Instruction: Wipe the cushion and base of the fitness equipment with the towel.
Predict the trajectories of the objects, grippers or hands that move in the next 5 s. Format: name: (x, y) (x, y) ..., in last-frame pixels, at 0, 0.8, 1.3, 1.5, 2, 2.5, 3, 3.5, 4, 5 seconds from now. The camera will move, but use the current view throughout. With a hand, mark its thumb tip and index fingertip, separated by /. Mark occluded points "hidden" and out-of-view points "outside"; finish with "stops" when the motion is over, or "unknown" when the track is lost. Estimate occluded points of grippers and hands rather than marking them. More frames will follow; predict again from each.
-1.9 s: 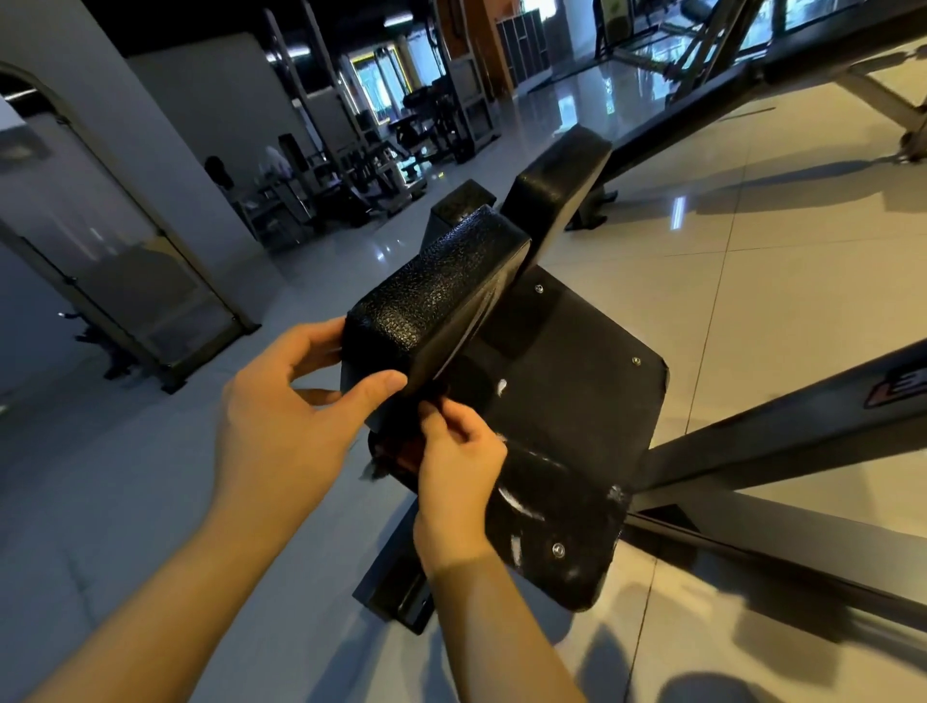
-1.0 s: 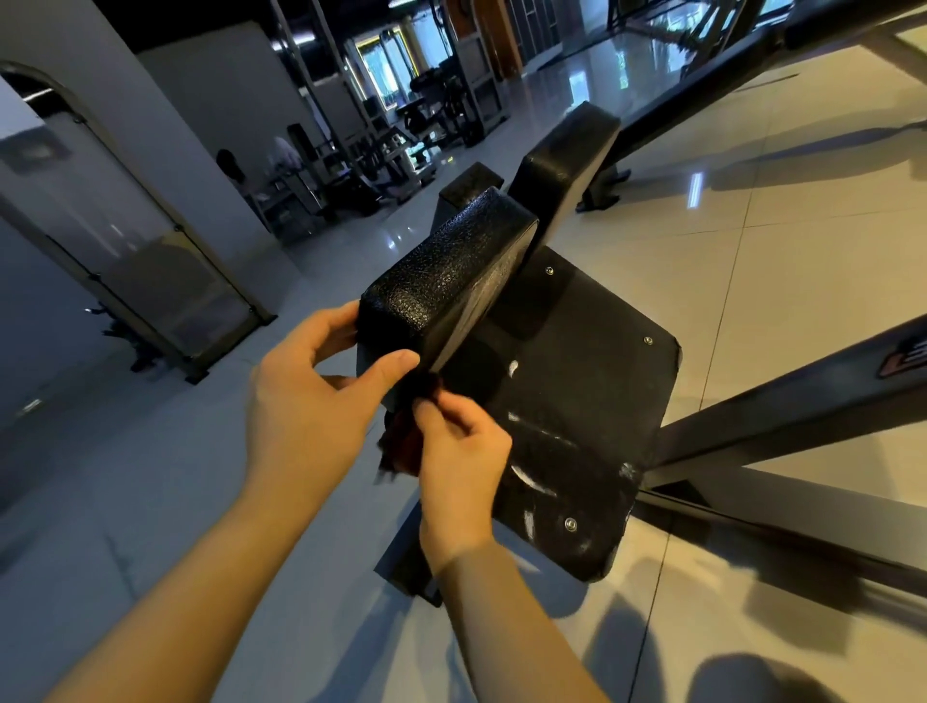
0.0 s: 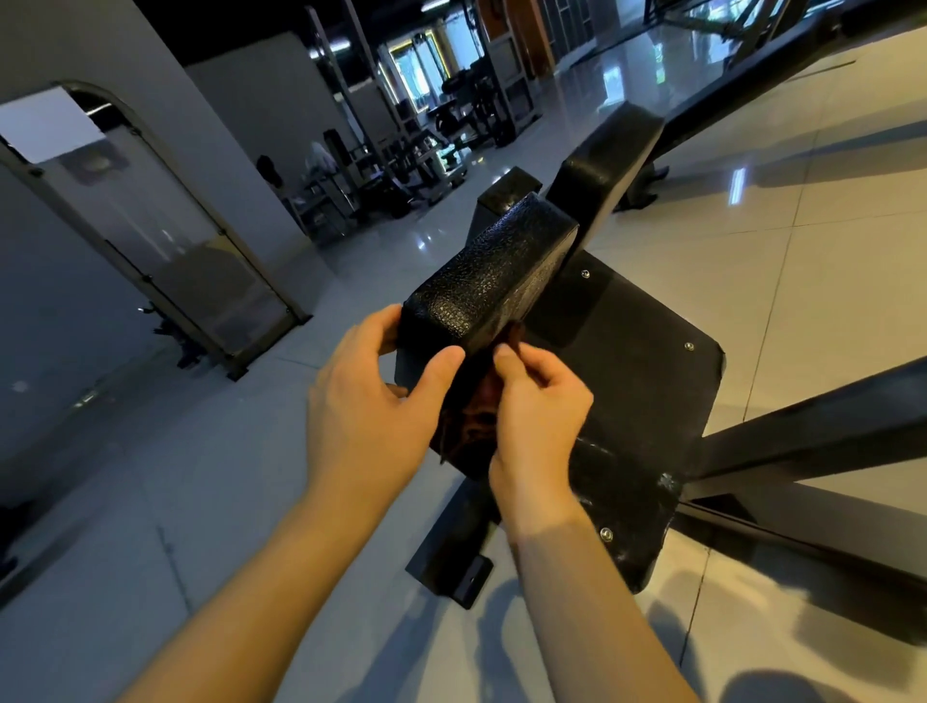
dark reddish-brown towel: (477, 406) (544, 313) (542, 295) (447, 426) (481, 404) (519, 353) (518, 362) (513, 353) (563, 278) (552, 312)
right hand: (499, 354)/(491, 346) (547, 299)/(550, 288) (559, 272)/(554, 263) (457, 385)/(456, 380) (490, 379)/(486, 373) (518, 343)/(516, 341) (517, 343)/(514, 335) (524, 325)/(517, 317) (575, 257)/(569, 250) (570, 256)/(567, 256)

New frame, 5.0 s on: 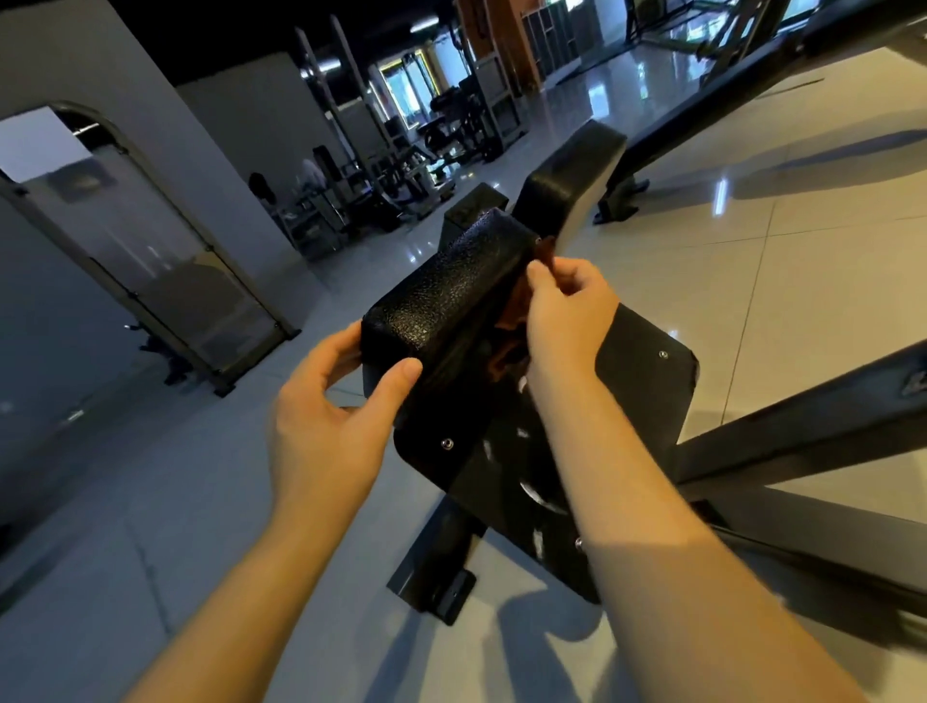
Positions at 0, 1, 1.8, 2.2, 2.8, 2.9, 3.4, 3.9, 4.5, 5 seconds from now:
dark reddish-brown towel: (514, 322) (500, 364) (508, 465) (495, 461) (500, 419) (506, 413) (470, 405) (537, 343) (541, 289) (477, 433)
left hand: (410, 362)/(371, 315) (407, 359)/(367, 315) (439, 455)/(425, 426) (462, 448)/(461, 450) (494, 447)/(501, 414) (498, 455)/(505, 420) (400, 407)/(341, 352) (414, 393)/(366, 323) (411, 381)/(367, 324) (384, 363)/(368, 325)
right hand: (530, 267)/(526, 268) (505, 329)/(505, 326) (517, 421)/(513, 414) (543, 423)/(541, 433) (505, 391)/(512, 396) (521, 405)/(530, 396) (494, 358)/(491, 348) (550, 319)/(547, 307) (549, 270)/(544, 259) (508, 376)/(497, 374)

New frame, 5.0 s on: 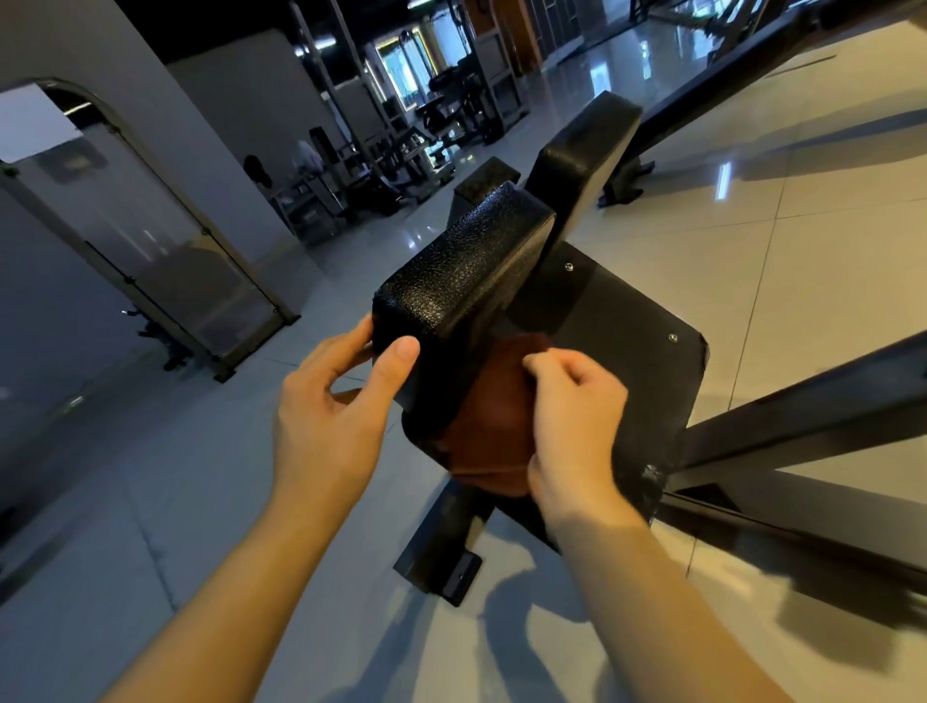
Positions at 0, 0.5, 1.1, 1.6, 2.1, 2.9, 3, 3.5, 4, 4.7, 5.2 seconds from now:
dark reddish-brown towel: (492, 416) (477, 420) (532, 336) (467, 383) (534, 321) (510, 335) (454, 395) (431, 411) (446, 387) (537, 306) (500, 399)
right hand: (524, 357)/(513, 356) (509, 367)/(497, 368) (555, 303)/(565, 286) (468, 371)/(464, 359) (540, 295)/(549, 279) (506, 323)/(508, 313) (470, 366)/(466, 354) (461, 380)/(467, 357) (474, 356)/(475, 336) (555, 284)/(568, 258) (523, 369)/(523, 346)

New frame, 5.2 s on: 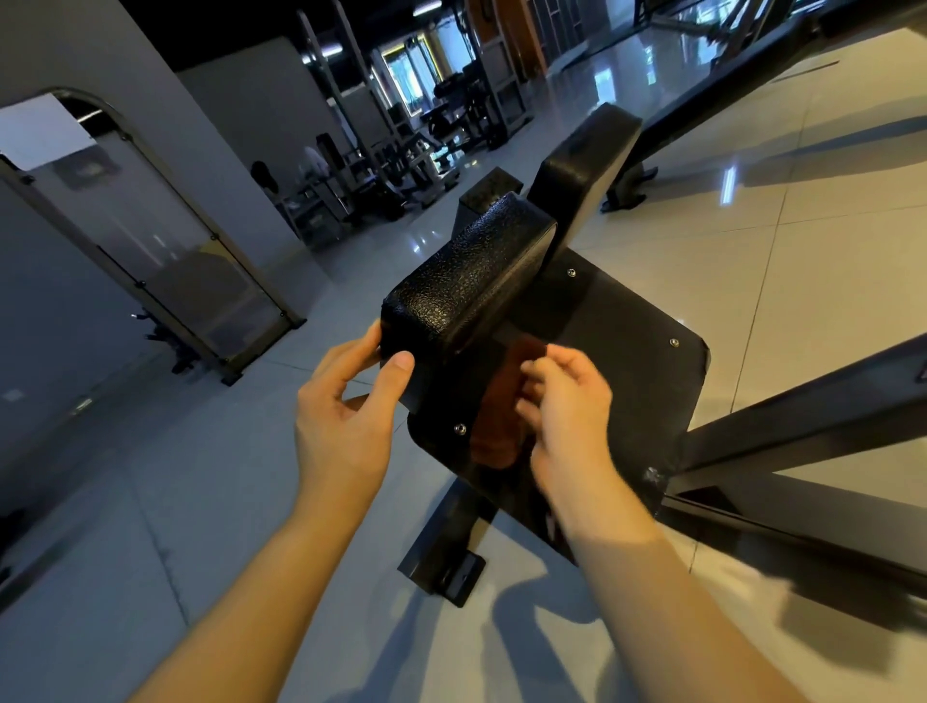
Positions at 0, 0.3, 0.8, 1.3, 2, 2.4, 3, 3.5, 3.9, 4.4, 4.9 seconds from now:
dark reddish-brown towel: (503, 401) (486, 362) (432, 439) (426, 458) (476, 498) (497, 545) (492, 524) (471, 522) (517, 545) (534, 536) (561, 546)
left hand: (396, 352)/(381, 314) (397, 358)/(380, 316) (396, 352)/(381, 312) (398, 351)/(385, 311) (470, 488)/(466, 467) (466, 488)/(469, 480) (445, 456)/(440, 451) (478, 471)/(467, 449) (481, 471)/(485, 450) (472, 487)/(491, 490) (496, 486)/(524, 501)
right hand: (525, 372)/(525, 350) (496, 342)/(496, 320) (441, 406)/(435, 386) (449, 429)/(441, 406) (501, 485)/(478, 465) (527, 483)/(483, 485) (557, 486)/(532, 460) (521, 452)/(532, 459) (468, 487)/(492, 474) (547, 464)/(535, 478) (565, 432)/(552, 446)

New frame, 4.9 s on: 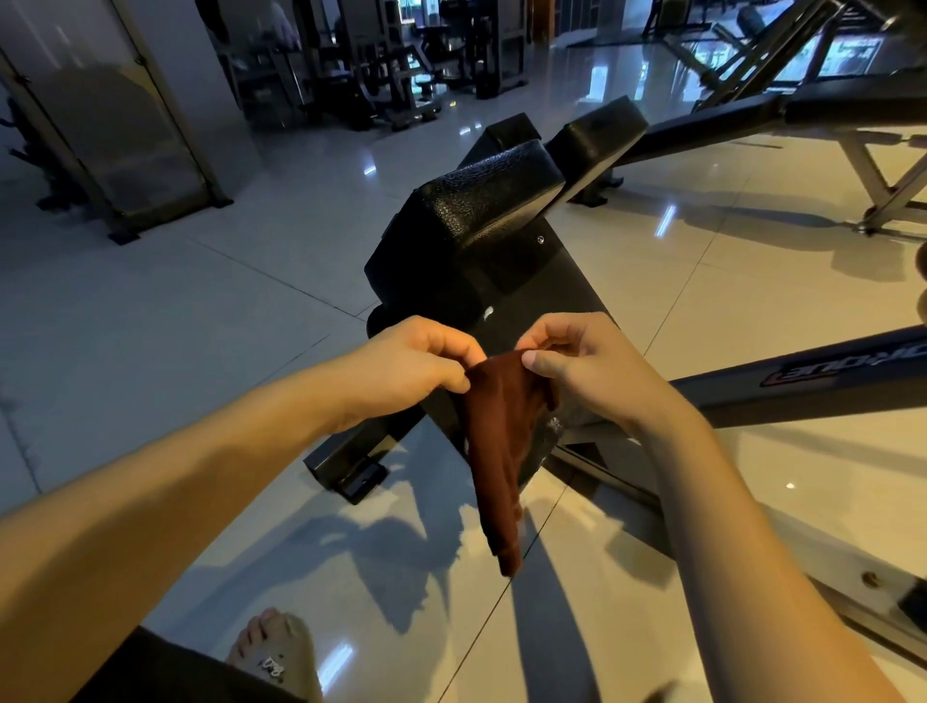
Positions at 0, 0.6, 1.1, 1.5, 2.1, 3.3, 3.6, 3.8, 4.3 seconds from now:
dark reddish-brown towel: (501, 435) (506, 426) (533, 391) (549, 384) (538, 376) (493, 405) (478, 377) (494, 377) (571, 410)
left hand: (463, 379)/(485, 394) (495, 353)/(493, 345) (472, 390)/(486, 437) (498, 375)/(514, 390) (484, 338)/(469, 333) (469, 352)/(464, 363) (471, 333)/(479, 338) (477, 335)/(491, 333) (431, 379)/(432, 366)
right hand: (527, 352)/(514, 360) (509, 357)/(507, 378) (563, 321)/(570, 335) (581, 315)/(569, 315) (614, 307)/(605, 330) (533, 338)/(540, 313) (525, 355)/(496, 337) (517, 372)/(516, 344) (574, 394)/(572, 389)

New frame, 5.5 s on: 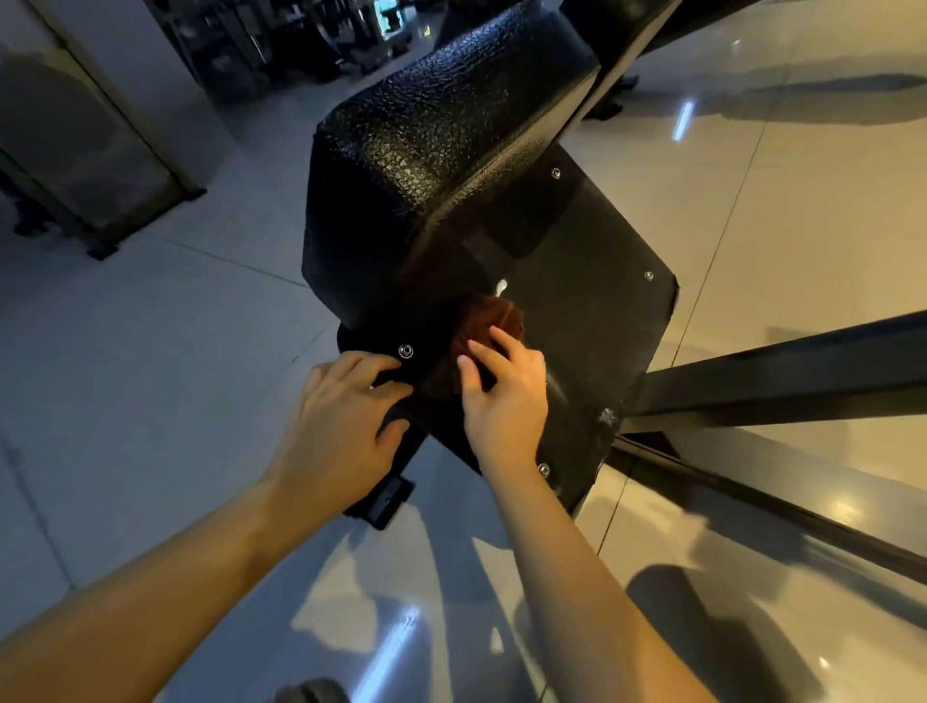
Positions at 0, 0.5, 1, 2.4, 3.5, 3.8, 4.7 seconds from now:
dark reddish-brown towel: (485, 330) (573, 406) (502, 253) (538, 295) (565, 385) (491, 445) (459, 383)
left hand: (398, 421)/(404, 383) (412, 424)/(421, 384) stops
right hand: (467, 359)/(474, 343) (566, 419)/(595, 395) (494, 258)/(512, 244) (537, 296)/(544, 287) (566, 381)/(577, 373) (489, 474)/(493, 440) (455, 409)/(461, 390)

